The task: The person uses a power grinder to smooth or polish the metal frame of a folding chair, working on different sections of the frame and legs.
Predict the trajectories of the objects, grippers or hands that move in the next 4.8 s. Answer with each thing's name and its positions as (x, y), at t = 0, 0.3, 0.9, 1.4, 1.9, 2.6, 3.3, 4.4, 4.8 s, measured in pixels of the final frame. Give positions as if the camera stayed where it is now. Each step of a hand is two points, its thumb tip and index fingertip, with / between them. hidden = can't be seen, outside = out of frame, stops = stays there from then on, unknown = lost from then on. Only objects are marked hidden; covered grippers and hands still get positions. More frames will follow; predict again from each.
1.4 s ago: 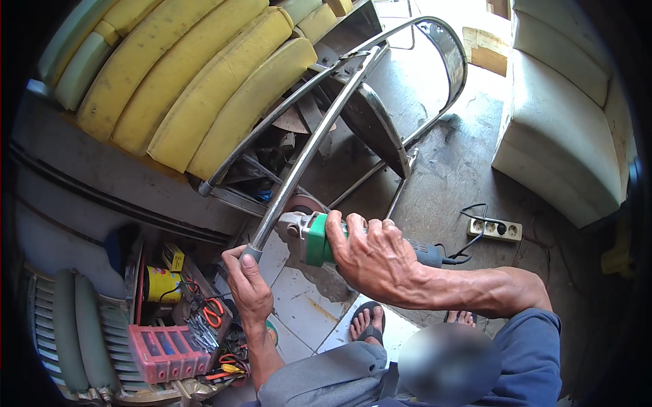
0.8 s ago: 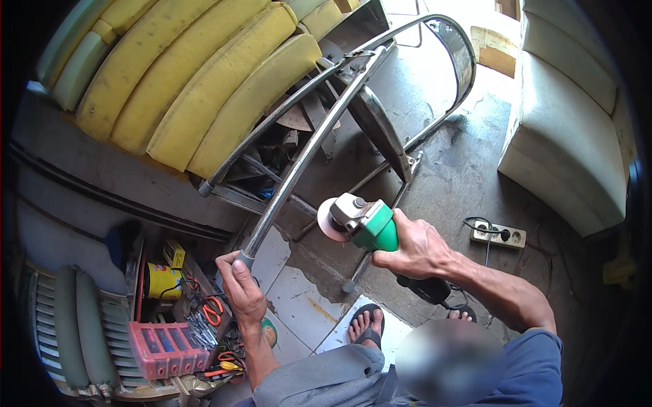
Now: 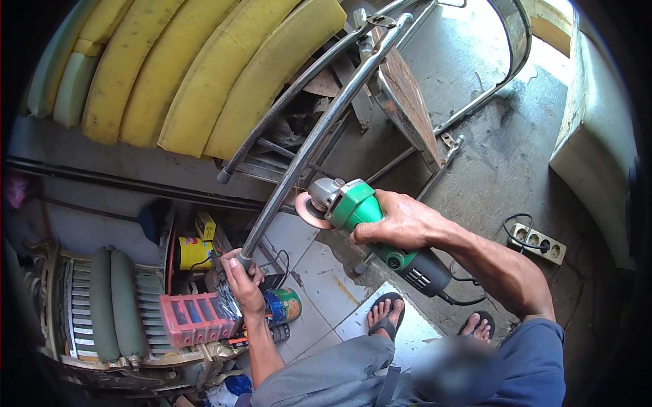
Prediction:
green angle grinder: (362, 212) (364, 208) (382, 224) (354, 208) (357, 204) (397, 225) (377, 230) (385, 245) (340, 242)
metal folding chair: (372, 107) (371, 106) (368, 107) (366, 108) (367, 107) (365, 108) (368, 105) (376, 116) (352, 123)
right hand: (356, 237)/(376, 215) (358, 232)/(378, 225) (382, 242)/(392, 240) (357, 230)/(366, 226) (360, 220)/(366, 223) (395, 238)/(404, 240) (376, 253)/(395, 239) (381, 268)/(403, 236) (344, 259)/(343, 211)

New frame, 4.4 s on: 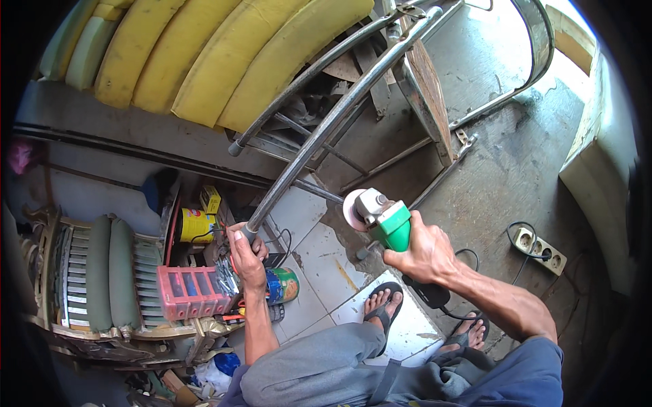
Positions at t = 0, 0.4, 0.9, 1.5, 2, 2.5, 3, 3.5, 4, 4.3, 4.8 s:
green angle grinder: (394, 230) (351, 220) (349, 218) (330, 220) (308, 227) (314, 246) (325, 254) (329, 242) (265, 217) (245, 207) (266, 168)
metal folding chair: (397, 102) (375, 103) (336, 119) (302, 137) (284, 148) (269, 156) (278, 153) (274, 154) (264, 159) (262, 142) (259, 152)
left hand: (234, 232)/(250, 227) (248, 227)/(262, 223) (255, 221)/(268, 219) (257, 220)/(265, 215) (263, 220)/(270, 214) (259, 222)/(266, 215) (260, 218)/(268, 213) (258, 221)/(269, 214) (254, 226)/(263, 219) (258, 225)/(262, 218) (262, 224)/(271, 218)
right hand: (388, 253)/(412, 223) (353, 239)/(359, 189) (347, 240)/(358, 187) (327, 245)/(337, 192) (309, 253)/(312, 197) (315, 270)/(316, 213) (332, 269)/(316, 219) (330, 266)/(328, 206) (271, 254)/(273, 203) (252, 246)/(258, 197) (271, 212)/(286, 160)

